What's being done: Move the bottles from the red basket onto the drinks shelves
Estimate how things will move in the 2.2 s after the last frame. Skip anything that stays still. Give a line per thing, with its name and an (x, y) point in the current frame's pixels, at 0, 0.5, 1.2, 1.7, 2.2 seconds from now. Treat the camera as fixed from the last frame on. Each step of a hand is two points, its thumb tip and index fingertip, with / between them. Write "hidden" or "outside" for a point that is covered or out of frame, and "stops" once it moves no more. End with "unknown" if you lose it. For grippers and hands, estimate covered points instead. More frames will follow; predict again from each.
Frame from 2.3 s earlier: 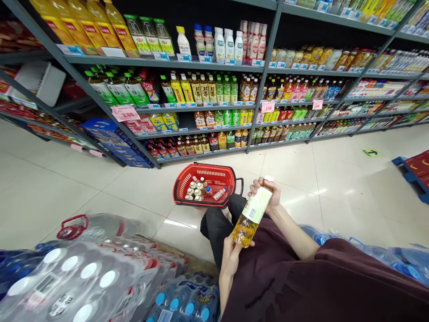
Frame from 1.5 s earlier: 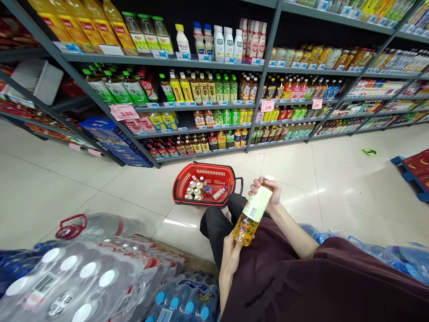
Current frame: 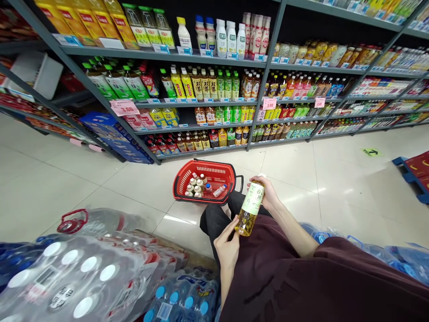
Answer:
tea bottle with pale green label: (251, 207) (251, 207) (250, 205) (232, 199) (207, 159)
left hand: (238, 228)/(238, 219) (239, 227)/(238, 221) (239, 227)/(239, 220) (234, 221)/(231, 214) (216, 176)/(211, 179)
right hand: (254, 178)/(254, 179) (254, 179)/(254, 180) (252, 178)/(252, 180) (226, 176)/(229, 178) (200, 136)/(202, 139)

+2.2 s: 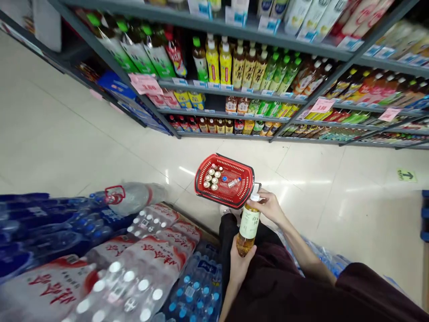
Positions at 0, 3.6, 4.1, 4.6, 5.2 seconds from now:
tea bottle with pale green label: (249, 224) outside outside stops

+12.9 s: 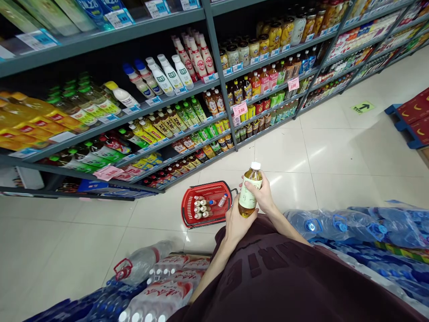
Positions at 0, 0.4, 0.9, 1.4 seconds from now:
tea bottle with pale green label: (249, 191) (259, 201) (256, 195) (259, 190)
left hand: (255, 210)/(244, 194) (260, 227)/(255, 204) (258, 217)/(247, 195) (251, 211)/(244, 195)
right hand: (246, 182)/(250, 174) (274, 185)/(260, 175) (268, 169)/(255, 174) (279, 162)/(268, 165)

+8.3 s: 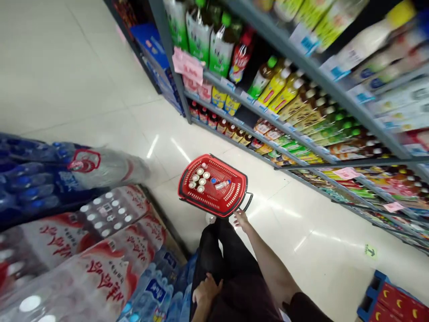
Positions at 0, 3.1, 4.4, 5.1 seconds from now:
white yogurt drink bottle with blue cap: (222, 185) outside hidden hidden
left hand: (216, 280)/(210, 277) outside outside outside
right hand: (234, 211)/(234, 213) outside outside unknown

